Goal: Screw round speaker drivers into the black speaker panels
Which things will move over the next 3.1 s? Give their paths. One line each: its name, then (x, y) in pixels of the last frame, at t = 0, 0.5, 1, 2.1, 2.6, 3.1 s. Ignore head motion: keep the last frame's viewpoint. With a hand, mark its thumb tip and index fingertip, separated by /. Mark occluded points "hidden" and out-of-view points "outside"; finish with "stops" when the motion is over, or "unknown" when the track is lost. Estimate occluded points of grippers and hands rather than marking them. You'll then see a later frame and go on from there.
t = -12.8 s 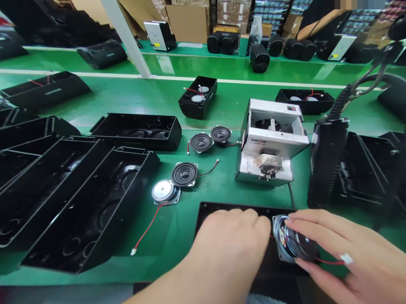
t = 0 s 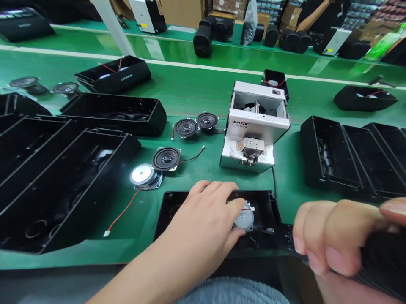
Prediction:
black electric screwdriver: hidden hidden (333, 247) hidden (314, 69) (317, 94)
left hand: (241, 227)/(243, 209) (242, 226)/(244, 207) (242, 226)/(244, 209) (232, 220)/(236, 224) (213, 230)/(218, 226) (213, 229)/(218, 225)

